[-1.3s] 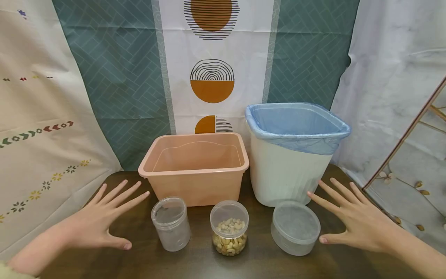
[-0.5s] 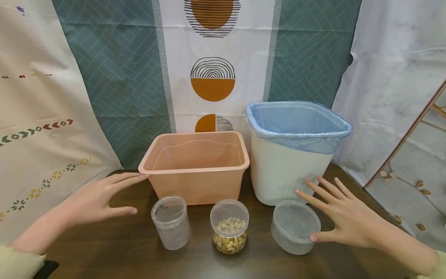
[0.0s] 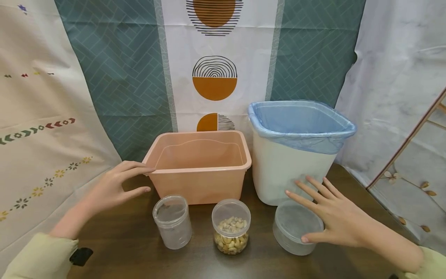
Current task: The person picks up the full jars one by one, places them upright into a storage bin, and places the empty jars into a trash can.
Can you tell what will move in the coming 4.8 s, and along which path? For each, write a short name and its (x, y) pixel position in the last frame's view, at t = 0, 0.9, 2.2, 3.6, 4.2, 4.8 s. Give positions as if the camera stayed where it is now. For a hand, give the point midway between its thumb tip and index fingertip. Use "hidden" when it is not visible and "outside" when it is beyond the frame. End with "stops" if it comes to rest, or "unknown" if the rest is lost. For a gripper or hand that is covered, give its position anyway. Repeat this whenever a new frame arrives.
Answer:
clear jar of nuts: (231, 227) (231, 227) (230, 228) (211, 187) (206, 145) (205, 128)
right hand: (292, 216) (255, 217) (221, 228) (204, 177) (199, 137) (199, 120)

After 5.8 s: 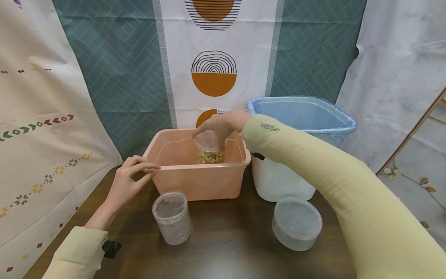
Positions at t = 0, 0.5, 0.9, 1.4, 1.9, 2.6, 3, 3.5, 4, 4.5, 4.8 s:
clear jar of nuts: (210, 149) (212, 156) (213, 156) (216, 161) stops
right hand: (204, 145) (208, 155) (208, 154) (207, 149) (202, 137) (221, 85) (250, 80) (284, 95) (311, 112) (325, 126) (328, 131)

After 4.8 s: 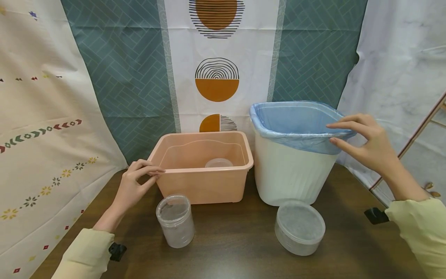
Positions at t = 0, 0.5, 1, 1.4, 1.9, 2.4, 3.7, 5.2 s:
tall empty clear jar: (176, 221) (176, 221) (176, 221) (176, 221) (176, 221) (176, 221) (177, 222) (202, 189)
left hand: (159, 175) (158, 175) (158, 175) (158, 175) (157, 175) (166, 182) (181, 214) (207, 177)
right hand: (330, 134) (338, 136) stops

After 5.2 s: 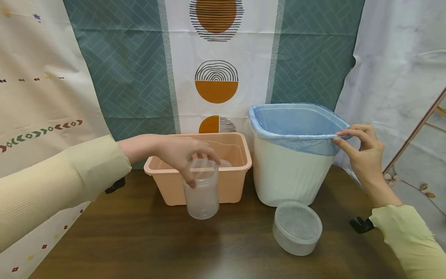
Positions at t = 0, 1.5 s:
tall empty clear jar: (201, 188) (255, 94)
left hand: (207, 176) (263, 76)

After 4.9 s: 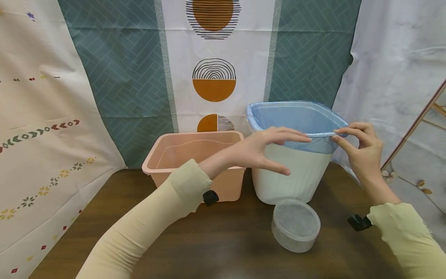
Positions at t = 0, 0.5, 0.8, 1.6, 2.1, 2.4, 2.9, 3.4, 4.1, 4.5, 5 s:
short wide empty clear jar: (295, 226) (295, 226) (295, 226) (295, 225) (289, 223) (282, 220) (271, 215) (262, 205) (247, 179) (236, 156) (232, 116)
left hand: (299, 157) (297, 202) (297, 210) (302, 220) (296, 214) (288, 213) (277, 210) (268, 200) (254, 175) (243, 150) (241, 107)

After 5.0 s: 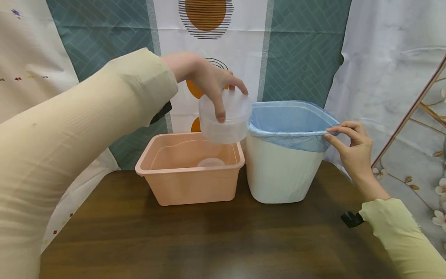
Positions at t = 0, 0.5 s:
short wide empty clear jar: (225, 116) (245, 99)
left hand: (234, 107) (254, 90)

